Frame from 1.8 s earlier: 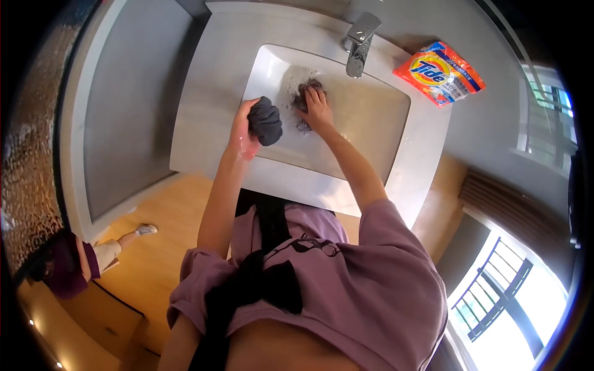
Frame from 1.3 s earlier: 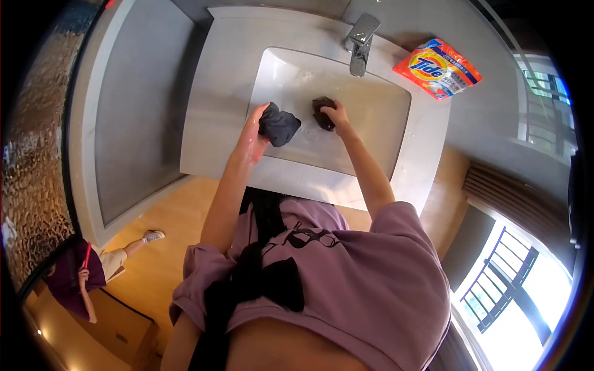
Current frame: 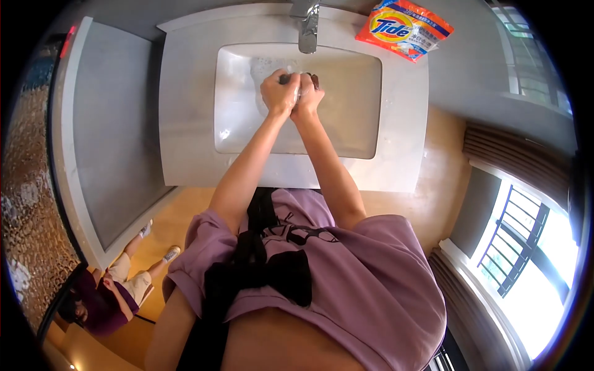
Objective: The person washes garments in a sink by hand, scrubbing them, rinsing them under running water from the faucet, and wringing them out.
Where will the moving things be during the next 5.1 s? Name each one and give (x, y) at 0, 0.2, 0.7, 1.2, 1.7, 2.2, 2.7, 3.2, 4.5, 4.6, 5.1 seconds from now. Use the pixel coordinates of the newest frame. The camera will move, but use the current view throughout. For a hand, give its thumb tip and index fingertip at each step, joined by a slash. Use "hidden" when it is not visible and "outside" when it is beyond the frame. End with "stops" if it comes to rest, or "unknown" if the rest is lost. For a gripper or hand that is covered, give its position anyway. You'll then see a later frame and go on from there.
gray and purple cloth: (287, 81) (291, 82) (319, 94) (337, 93) (370, 51) (284, 122) (207, 131) (171, 144) (187, 116) (186, 116) (171, 121)
maroon cloth: (313, 82) (317, 83) (321, 82) (310, 94) (301, 105) (293, 113) (211, 113) (167, 128) (183, 92) stops
left hand: (294, 76)/(288, 83) (298, 77)/(291, 86) (324, 90)/(316, 96) (336, 89)/(330, 96) (366, 60)/(360, 51) (268, 103)/(277, 104) (201, 103)/(205, 101) (161, 123)/(159, 119) (179, 107)/(161, 103) (176, 115)/(160, 113) (159, 116)/(153, 111)
right hand: (302, 77)/(301, 80) (305, 78)/(304, 82) (333, 87)/(323, 88) (344, 81)/(332, 86) (373, 57)/(357, 50) (296, 90)/(287, 94) (311, 10)/outside (291, 94)/(294, 94) (294, 99)/(295, 96) (306, 95)/(305, 94) (308, 94)/(308, 91)

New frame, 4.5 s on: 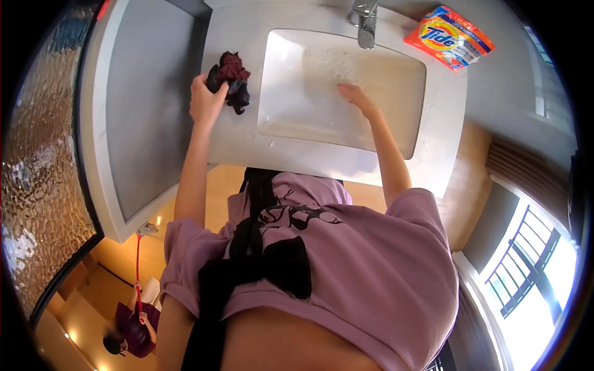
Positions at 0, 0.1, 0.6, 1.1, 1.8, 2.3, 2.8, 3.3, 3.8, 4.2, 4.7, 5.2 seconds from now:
gray and purple cloth: (232, 94) (230, 94) (220, 94) (330, 81) (357, 77) (360, 61) (354, 55) (341, 74) (358, 73) (358, 79) (349, 84) (353, 79)
left hand: (225, 83)/(205, 77) (221, 91)/(202, 87) (207, 87)/(201, 81) (330, 76)/(331, 66) (348, 56)/(351, 50) (365, 23)/(377, 9) (368, 17)/(369, 16) (329, 74)/(323, 69) (352, 59)/(361, 66) (352, 56)/(360, 61) (351, 56)/(354, 61) (361, 56)/(366, 65)
right hand: (339, 91)/(339, 88) (351, 89)/(349, 89) (356, 88)/(354, 85) (336, 89)/(335, 71) (373, 78)/(363, 72) (369, 54)/(358, 55) (364, 56)/(358, 60) (383, 52)/(380, 51) (350, 58)/(356, 62) (368, 60)/(367, 65) (356, 56)/(356, 60) (367, 56)/(364, 60)

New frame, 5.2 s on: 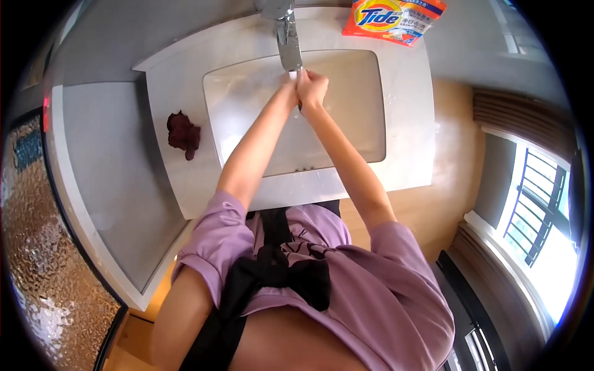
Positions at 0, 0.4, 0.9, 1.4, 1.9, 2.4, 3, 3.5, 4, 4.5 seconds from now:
gray and purple cloth: (301, 96) (300, 91) (293, 104) (296, 97) (297, 90) (297, 83) (305, 98) (297, 103) (288, 103) (292, 86)
left hand: (302, 67)/(311, 74) (298, 73)/(304, 79) (272, 89)/(285, 98) (290, 72)/(302, 73) (293, 75)/(302, 77) (290, 75)/(300, 78) (295, 98)/(286, 93) (298, 98)/(289, 92) (279, 89)/(292, 91) (281, 78)/(290, 81)
right hand: (306, 67)/(306, 71) (299, 66)/(310, 67) (315, 73)/(313, 84) (291, 68)/(295, 69) (288, 74)/(296, 75) (288, 77)/(293, 78) (328, 92)/(330, 80) (309, 85)/(312, 90) (276, 93)/(285, 96) (284, 78)/(288, 83)

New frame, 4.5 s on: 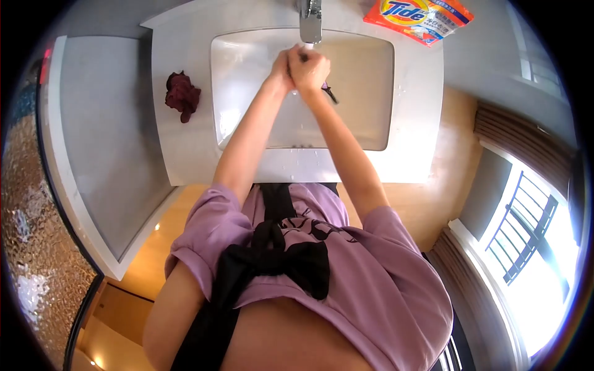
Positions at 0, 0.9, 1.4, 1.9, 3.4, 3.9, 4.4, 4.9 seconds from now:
gray and purple cloth: (304, 60) (316, 68) (316, 79) (303, 61) (274, 113) (284, 106) (307, 98) (289, 79)
left hand: (295, 51)/(303, 55) (297, 60)/(306, 68) (305, 56)/(316, 62) (307, 51)/(301, 60) (276, 99)/(264, 90) (250, 95)/(248, 85) (259, 75)/(262, 77) (222, 32)/(236, 31)
right hand: (299, 51)/(301, 56) (347, 36)/(339, 41) (331, 62)/(327, 65) (318, 49)/(311, 62) (294, 94)/(293, 64) (306, 86)/(305, 78) (342, 82)/(353, 79) (350, 87)/(363, 75)

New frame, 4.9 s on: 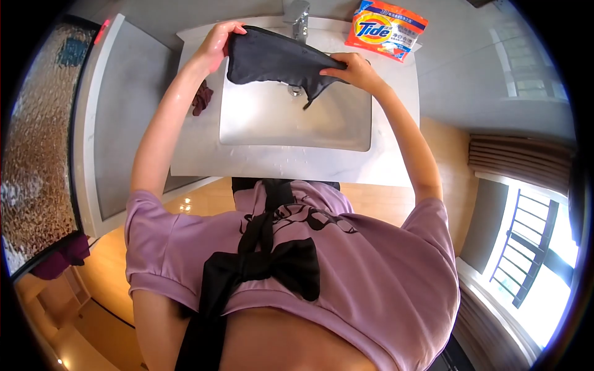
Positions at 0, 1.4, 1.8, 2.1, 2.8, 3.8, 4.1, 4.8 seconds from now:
gray and purple cloth: (278, 62) (310, 53) (313, 58) (301, 97) (302, 90) (265, 74) (288, 79) (297, 73)
left hand: (238, 25)/(246, 27) (326, 18)/(328, 30) (318, 67)/(328, 44) (314, 73)/(325, 79) (296, 96)/(289, 96) (286, 84)/(284, 83) (290, 82)/(284, 89) (308, 75)/(295, 79)
right hand: (322, 71)/(334, 67) (327, 16)/(327, 19) (331, 12)/(327, 6) (338, 64)/(343, 47) (315, 94)/(313, 89) (283, 66)/(278, 68) (318, 85)/(308, 80) (318, 70)/(316, 57)

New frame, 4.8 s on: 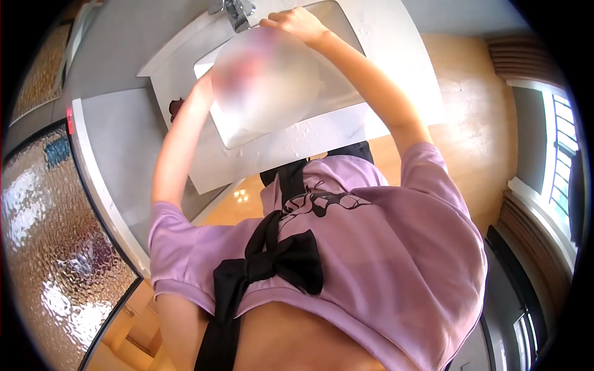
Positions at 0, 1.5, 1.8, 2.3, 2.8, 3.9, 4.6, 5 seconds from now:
gray and purple cloth: (251, 56) (263, 45) (271, 78) (269, 63) (232, 81) (242, 69) (252, 88) (240, 91)
left hand: (261, 53)/(250, 65) (266, 55)/(263, 60) (284, 52)/(284, 66) (259, 72)/(255, 65) (234, 48)/(235, 53) (240, 61)/(250, 68) (260, 104)/(260, 106) (246, 97)/(246, 97)
right hand: (274, 39)/(264, 28) (297, 47)/(285, 36) (279, 38)/(267, 27) (284, 60)/(287, 59) (200, 69)/(223, 75) (231, 47)/(245, 56) (311, 74)/(305, 62) (337, 86)/(328, 70)

